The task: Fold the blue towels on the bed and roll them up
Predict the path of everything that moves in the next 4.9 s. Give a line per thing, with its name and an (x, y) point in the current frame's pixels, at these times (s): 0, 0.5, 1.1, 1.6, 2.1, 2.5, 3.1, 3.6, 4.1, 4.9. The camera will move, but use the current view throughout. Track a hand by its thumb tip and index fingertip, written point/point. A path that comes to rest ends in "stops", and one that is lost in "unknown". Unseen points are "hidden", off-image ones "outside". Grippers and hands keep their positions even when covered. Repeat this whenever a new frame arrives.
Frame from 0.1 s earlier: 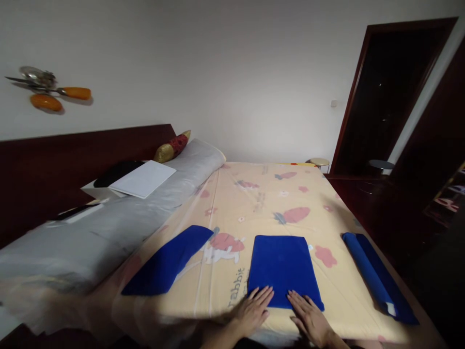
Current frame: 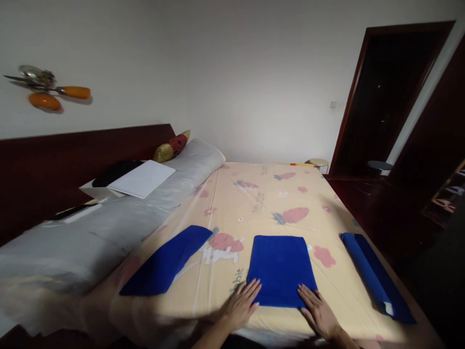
left hand: (256, 305)/(264, 285) (266, 308)/(276, 300) (251, 301)/(260, 297) (243, 297)/(250, 291) (252, 299)/(265, 287) (256, 299)/(262, 281) (267, 301)/(273, 282) (258, 296)/(269, 282) (275, 293)/(280, 277) (258, 307)/(267, 294)
right hand: (304, 311)/(298, 291) (300, 313)/(290, 299) (304, 305)/(296, 297) (308, 297)/(306, 294) (298, 300)/(288, 289) (301, 299)/(298, 283) (297, 299)/(294, 282) (300, 300)/(294, 285) (291, 292)/(287, 277) (310, 308)/(300, 299)

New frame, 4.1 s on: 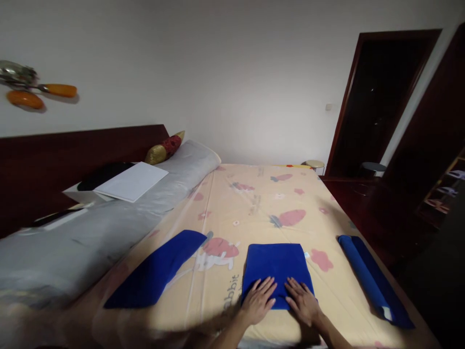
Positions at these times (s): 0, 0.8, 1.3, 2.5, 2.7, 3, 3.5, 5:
left hand: (272, 301)/(277, 283) (255, 317)/(264, 302) (246, 305)/(257, 299) (276, 310)/(281, 289) (256, 291)/(257, 275) (270, 295)/(276, 280) (254, 282)/(256, 270) (252, 286)/(254, 275)
right hand: (288, 299)/(285, 283) (308, 315)/(298, 306) (315, 309)/(301, 298) (288, 306)/(284, 289) (299, 292)/(299, 277) (285, 299)/(281, 284) (303, 284)/(301, 272) (300, 285)/(299, 273)

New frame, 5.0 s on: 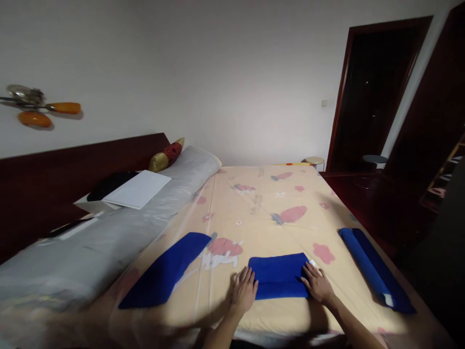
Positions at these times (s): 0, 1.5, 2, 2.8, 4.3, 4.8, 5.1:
blue towel: (280, 276) (278, 273) (280, 273) (280, 270) (276, 267) (280, 263) (294, 277)
left hand: (256, 281)/(257, 271) (262, 285)/(267, 274) (259, 291)/(263, 272) (261, 276)/(265, 263) (251, 276)/(257, 260) (260, 282)/(264, 267) unknown
right hand: (302, 277)/(301, 266) (300, 282)/(294, 276) (306, 287)/(300, 269) (301, 272)/(295, 263) (300, 273)/(294, 258) (298, 259)/(291, 247) (286, 270)/(289, 259)

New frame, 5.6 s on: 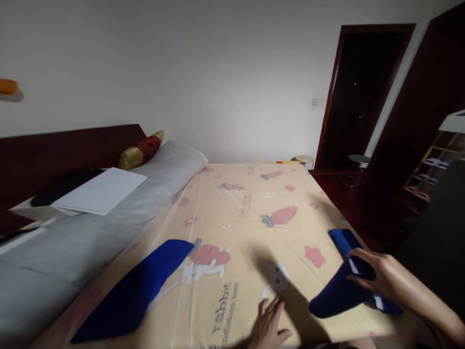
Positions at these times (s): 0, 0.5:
blue towel: (341, 290) (378, 224)
right hand: (348, 275)/(343, 261) (390, 213)/(397, 206)

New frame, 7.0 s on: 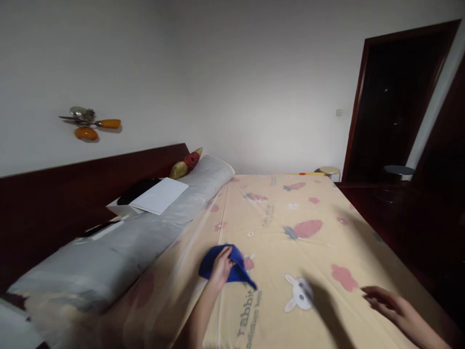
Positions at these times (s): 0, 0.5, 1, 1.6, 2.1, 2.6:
blue towel: (225, 266) (328, 337) (325, 335) (318, 334) (314, 303) (312, 289)
left hand: (236, 248)/(232, 252) (306, 290)/(301, 297) (309, 298)/(303, 302) (306, 293)/(300, 303) (265, 256)/(261, 265) (227, 243)/(224, 252)

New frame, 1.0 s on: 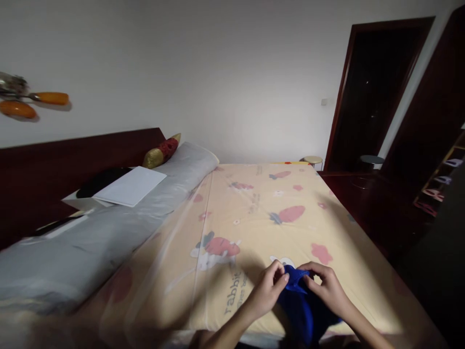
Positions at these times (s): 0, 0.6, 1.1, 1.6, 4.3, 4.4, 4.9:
blue towel: (302, 303) (297, 303) (294, 278) (293, 266) (277, 260) (279, 256) (279, 265)
left hand: (290, 274)/(284, 278) (287, 270)/(282, 279) (249, 240)/(245, 249) (209, 231)/(206, 240) unknown
right hand: (302, 275)/(296, 274) (304, 272)/(297, 262) (335, 248)/(331, 244) (376, 239)/(373, 231) (398, 240)/(401, 239) (405, 239)/(409, 238) unknown

